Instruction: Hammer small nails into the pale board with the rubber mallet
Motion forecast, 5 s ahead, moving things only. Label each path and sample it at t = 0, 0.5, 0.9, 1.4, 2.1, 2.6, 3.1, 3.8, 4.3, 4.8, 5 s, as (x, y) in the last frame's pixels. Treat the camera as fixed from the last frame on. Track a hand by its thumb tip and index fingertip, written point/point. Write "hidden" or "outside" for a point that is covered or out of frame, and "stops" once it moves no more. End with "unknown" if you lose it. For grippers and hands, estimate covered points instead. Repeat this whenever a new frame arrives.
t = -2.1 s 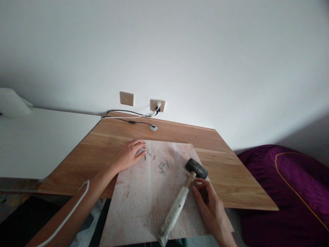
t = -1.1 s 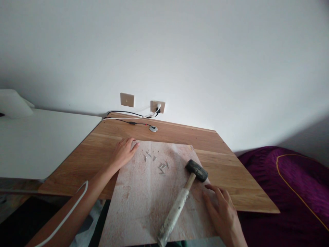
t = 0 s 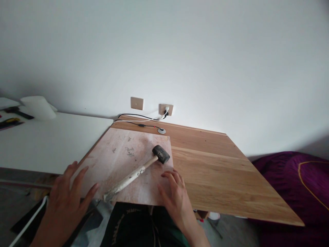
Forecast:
pale wooden board: (131, 163) (129, 159) (129, 161) (129, 161) (129, 161) (129, 161) (133, 162) (161, 165) (182, 167) (204, 170) (205, 169)
left hand: (89, 194)/(101, 179) (84, 179)/(92, 171) (82, 178)/(90, 172) (81, 178)/(89, 172) (85, 161)/(82, 155) (90, 163)/(87, 156) (87, 152)/(87, 152) (128, 155)/(127, 154) (149, 157)/(145, 156) (173, 161)/(171, 159) (174, 158)/(173, 154)
right hand: (161, 185)/(159, 178) (171, 173)/(171, 163) (170, 174)/(168, 167) (173, 143)/(172, 142) (171, 138)/(171, 137) (166, 139)/(162, 134) (162, 140)/(160, 134) (184, 141)/(182, 138) (201, 144)/(198, 142) (222, 149)/(222, 148) (225, 148)/(224, 149)

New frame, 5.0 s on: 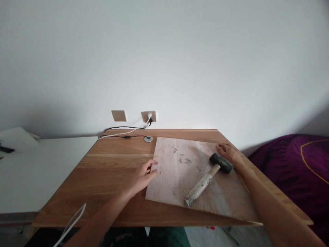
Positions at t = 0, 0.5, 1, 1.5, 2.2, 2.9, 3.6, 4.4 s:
pale wooden board: (195, 175) (190, 174) (188, 172) (177, 171) (163, 167) (163, 167) (160, 170) (160, 185)
left hand: (158, 170)/(158, 165) (150, 161)/(150, 160) (146, 159)/(145, 162) (138, 162)/(137, 164) (124, 157)/(124, 160) (133, 137)/(138, 135) (133, 136)/(135, 136) (140, 133)/(141, 135)
right hand: (217, 146)/(217, 147) (214, 144)/(213, 147) (213, 144)/(211, 146) (204, 142)/(202, 144) (191, 138)/(189, 142) (190, 140)/(189, 141) (188, 142)/(188, 142) (190, 147)/(189, 147)

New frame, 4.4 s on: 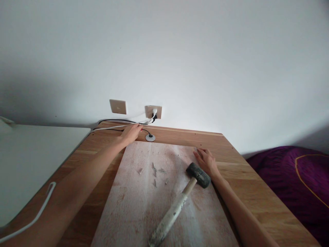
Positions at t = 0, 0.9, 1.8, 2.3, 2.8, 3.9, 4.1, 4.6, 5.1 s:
pale wooden board: (162, 195) (164, 194) (164, 194) (164, 194) (164, 194) (164, 194) (164, 194) (164, 193) (160, 168)
black cable: (114, 130) (101, 123) (106, 120) stops
round silver cable grommet: (150, 138) (150, 138) (150, 138) (151, 137) (152, 135) (2, 150) (0, 146) outside outside
left hand: (141, 130)/(142, 131) (105, 129)/(105, 127) (116, 132)/(115, 135) (151, 140)/(152, 134) (152, 139)/(154, 137) (8, 150)/(7, 153) (18, 145)/(16, 144) (125, 156)/(127, 149) (130, 142)/(127, 137)

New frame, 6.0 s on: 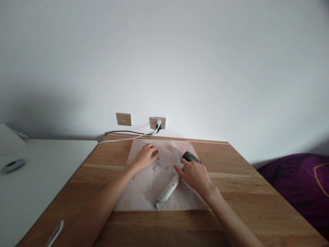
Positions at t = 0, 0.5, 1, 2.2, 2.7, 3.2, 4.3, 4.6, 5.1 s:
rubber mallet: (180, 174) (194, 155) (190, 145) (193, 148) (195, 150) (197, 151) (202, 152) stops
small nail: hidden (156, 156) (154, 155) (155, 143) (151, 142) (149, 139) (182, 147) stops
left hand: (158, 153)/(158, 153) (157, 158)/(159, 158) (153, 156)/(158, 155) (156, 146)/(158, 146) (151, 144)/(152, 144) (151, 141)/(152, 140) (182, 147)/(184, 146) stops
right hand: (176, 165)/(182, 167) (190, 156)/(188, 151) (182, 141)/(184, 142) (189, 149)/(187, 150) (190, 150)/(188, 150) (192, 152)/(191, 153) (195, 152)/(195, 154) (196, 152)/(196, 154) (196, 152)/(197, 156)

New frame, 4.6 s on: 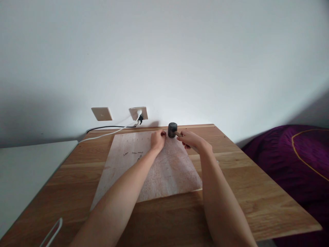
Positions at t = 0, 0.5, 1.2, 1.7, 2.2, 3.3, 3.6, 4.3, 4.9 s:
right hand: (178, 138)/(179, 140) (178, 138)/(179, 142) (178, 139)/(178, 140) (178, 138)/(178, 140) (178, 138)/(178, 140) (178, 135)/(178, 138) (179, 133)/(179, 135) stops

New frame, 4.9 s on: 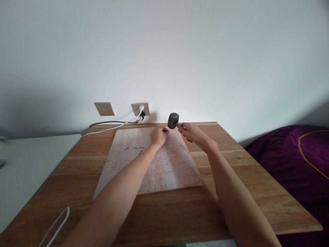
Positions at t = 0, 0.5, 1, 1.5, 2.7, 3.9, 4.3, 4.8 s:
left hand: (168, 131)/(168, 132) (170, 133)/(165, 126) (168, 131)/(167, 131) (168, 133)/(166, 129) (169, 133)/(165, 127) (169, 132)/(167, 131) (167, 131)/(168, 131) (173, 133)/(165, 125)

